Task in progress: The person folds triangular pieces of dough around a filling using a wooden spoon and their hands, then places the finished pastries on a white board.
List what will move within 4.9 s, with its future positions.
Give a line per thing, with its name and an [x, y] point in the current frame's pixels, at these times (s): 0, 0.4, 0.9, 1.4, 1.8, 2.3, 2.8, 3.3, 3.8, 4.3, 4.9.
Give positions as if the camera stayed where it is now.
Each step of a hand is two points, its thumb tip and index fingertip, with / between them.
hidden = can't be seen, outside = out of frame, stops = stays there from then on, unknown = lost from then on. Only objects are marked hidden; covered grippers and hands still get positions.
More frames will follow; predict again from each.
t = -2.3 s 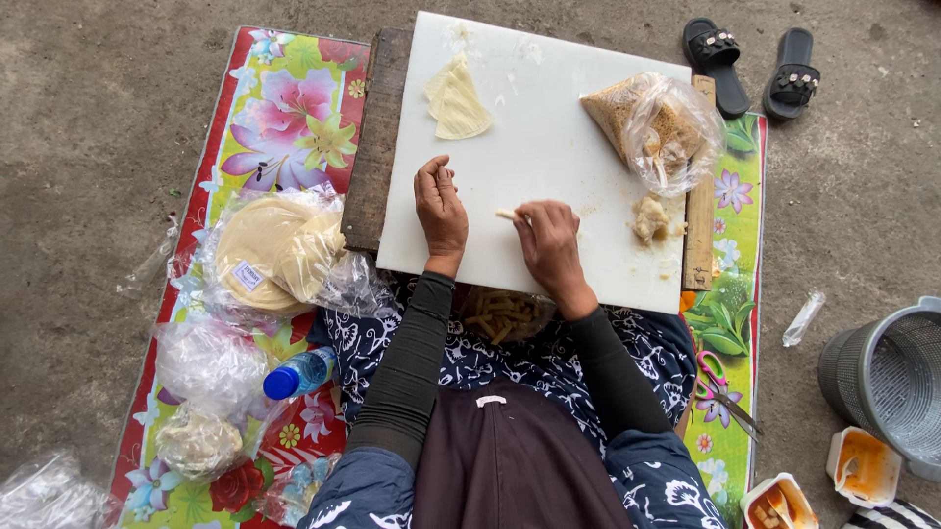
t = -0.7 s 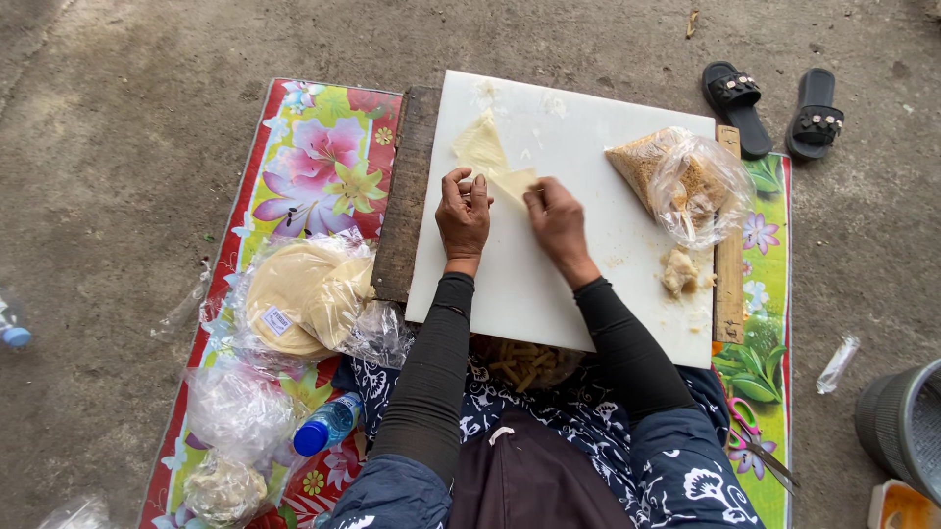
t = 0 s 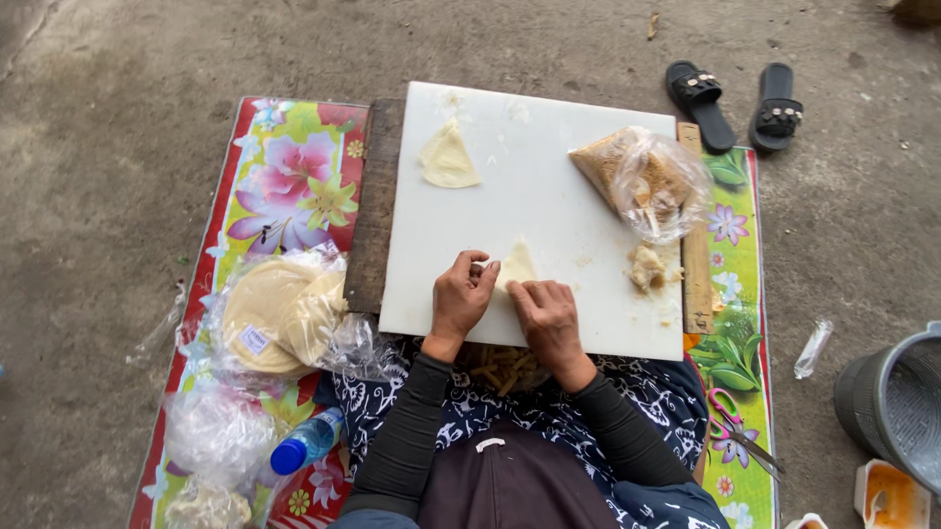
small wooden spoon: [647, 207] [644, 202] [649, 182] [654, 191] [612, 222] [524, 284] [527, 286] [584, 249] [659, 195] [651, 198] [651, 198]
left hand: [495, 261]/[485, 256] [500, 281]/[491, 267] [496, 283]/[489, 270] [494, 280]/[486, 268] [492, 276]/[484, 267] [484, 274]/[481, 266] [485, 274]/[481, 266] [486, 276]/[483, 268] [497, 283]/[495, 274] [501, 287]/[497, 273] [504, 288]/[500, 279]
right hand: [518, 294]/[512, 279] [633, 243]/[646, 234] [664, 197]/[673, 198] [679, 206]/[680, 207] [640, 248]/[636, 242] [558, 291]/[555, 286] [577, 294]/[564, 285] [618, 266]/[619, 264] [696, 209]/[704, 197] [544, 291]/[540, 280] [515, 286]/[520, 276]

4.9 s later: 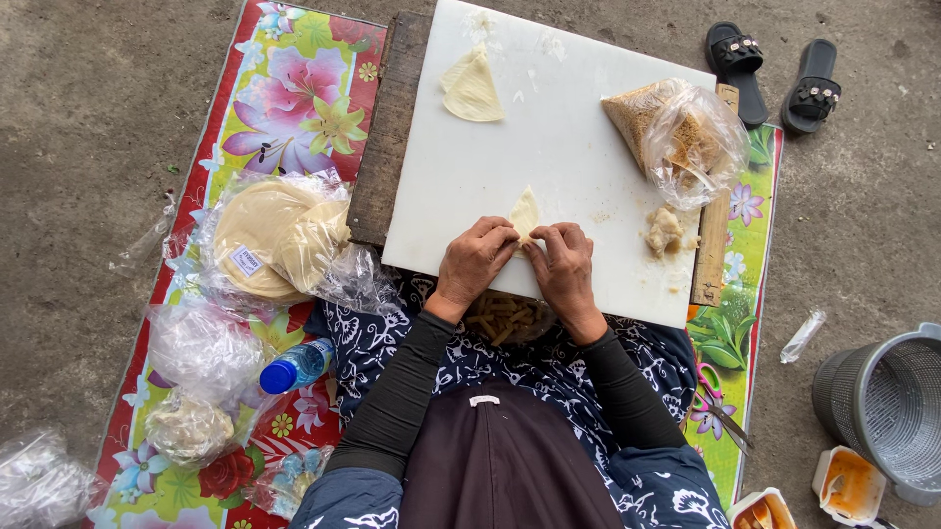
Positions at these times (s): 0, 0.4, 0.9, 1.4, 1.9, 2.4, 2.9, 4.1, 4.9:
triangular dough wrapper: [525, 220] [523, 218] [522, 216] [522, 215] [526, 213] [524, 210] [525, 206] [522, 171] [523, 183]
left hand: [515, 243]/[513, 234] [516, 247]/[514, 236] [521, 249]/[511, 238] [518, 226]/[511, 216] [517, 231]/[511, 225] [517, 221]/[509, 216] [519, 215]/[511, 211] [489, 183]/[489, 174] [491, 183]/[491, 176]
right hand: [527, 244]/[533, 234] [530, 262]/[525, 241] [533, 247]/[529, 237] [529, 228]/[529, 218] [522, 235]/[525, 228] [522, 227]/[525, 213] [525, 216]/[530, 206] [496, 179]/[531, 123] [526, 190]/[532, 184]

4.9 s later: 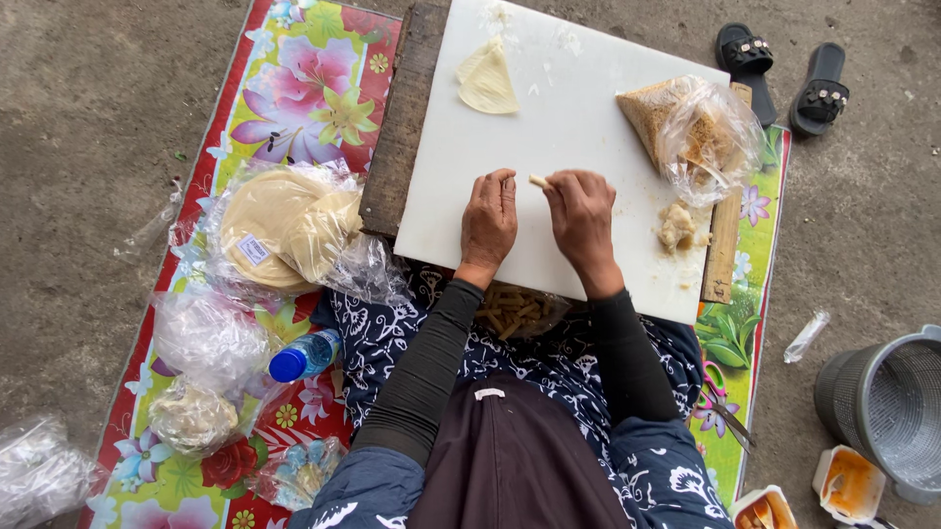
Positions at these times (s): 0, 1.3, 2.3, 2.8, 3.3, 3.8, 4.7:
left hand: [510, 182]/[510, 174] [519, 197]/[516, 191] [522, 197]/[519, 196] [524, 198]/[522, 197] [527, 197]/[525, 198] [527, 198]/[525, 196] [453, 136]/[449, 122]
right hand: [545, 189]/[550, 184] [515, 332]/[526, 323] [527, 365]/[524, 352] [488, 357]/[506, 335] [489, 352]/[489, 342] [486, 365]/[495, 337] [499, 125]/[495, 111]

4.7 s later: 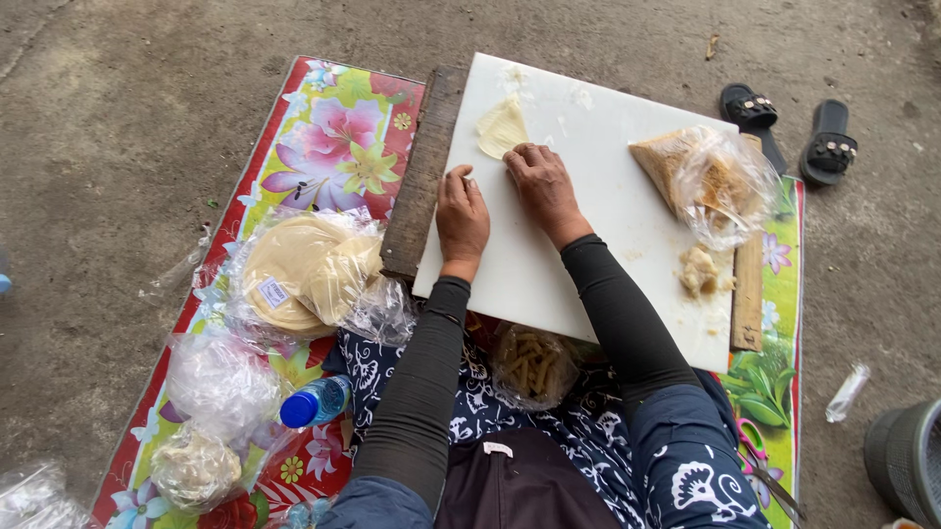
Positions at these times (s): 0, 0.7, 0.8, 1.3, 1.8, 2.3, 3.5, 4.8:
triangular dough wrapper: [503, 131] [587, 135] [594, 160] [570, 229] stops
small wooden spoon: [728, 212] [728, 212] [728, 212] [728, 212] [718, 203] [710, 195] [718, 193] [582, 241]
left hand: [471, 180]/[466, 167] [486, 180]/[483, 175] [489, 183]/[486, 182] [544, 228]/[532, 229] [548, 232]/[536, 230] [545, 231]/[537, 228] stops
right hand: [513, 169]/[510, 156] [608, 147]/[604, 139] [610, 176]/[601, 171] [584, 257]/[579, 246] [725, 210]/[735, 215] [708, 213]/[718, 215] [735, 201]/[736, 201] [610, 251]/[612, 249]

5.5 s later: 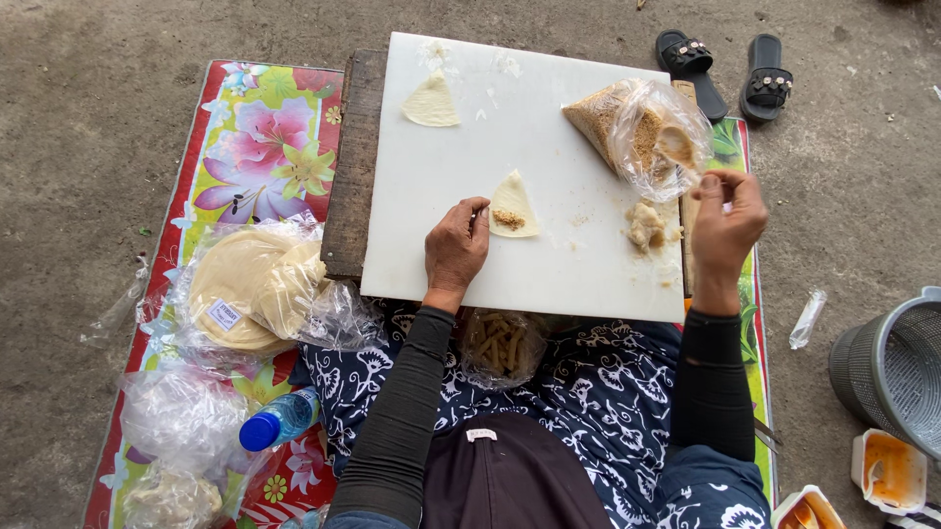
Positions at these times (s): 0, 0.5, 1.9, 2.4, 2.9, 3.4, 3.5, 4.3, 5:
small wooden spoon: [682, 159] [652, 182] stops
left hand: [484, 210]/[484, 203] [488, 214]/[487, 204] [498, 223]/[499, 218] [502, 227]/[500, 215] [496, 221]/[499, 210] [502, 207]/[495, 196] [501, 205]/[496, 199] stops
right hand: [704, 173]/[705, 171] [554, 241]/[559, 219] [516, 234]/[516, 224] [510, 237]/[510, 218] [511, 237]/[512, 212] [517, 212]/[519, 198] [515, 214]/[514, 203] stops

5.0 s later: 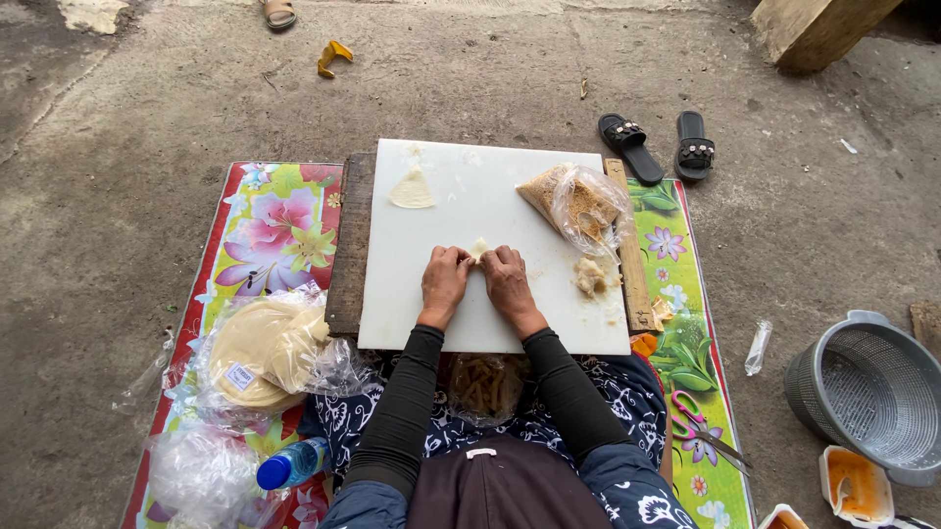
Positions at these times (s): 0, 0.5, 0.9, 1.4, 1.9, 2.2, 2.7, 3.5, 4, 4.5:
triangular dough wrapper: [478, 253] [478, 251] [479, 249] [477, 248] [480, 234] [480, 236] [475, 244] hidden hidden hidden
triangular dough wrapper: [412, 191] [412, 191] [412, 191] [412, 191] [412, 191] [412, 191] [412, 191] [416, 192] [436, 203] [470, 266]
left hand: [471, 260]/[466, 260] [474, 261]/[468, 258] [472, 254]/[465, 253] [472, 251]/[466, 249] [477, 223]/[466, 213] [477, 220]/[465, 209] [449, 215]/[444, 211] [408, 196]/[389, 188] [432, 208]/[428, 212] [455, 267]/[453, 269]
right hand: [483, 263]/[483, 259] [481, 261]/[485, 257] [483, 260]/[485, 257] [491, 262]/[484, 246] [478, 250]/[488, 219] [478, 248]/[485, 218] [482, 247]/[482, 230] [493, 389]/[492, 374] [609, 255]/[618, 245] [610, 247]/[617, 239]

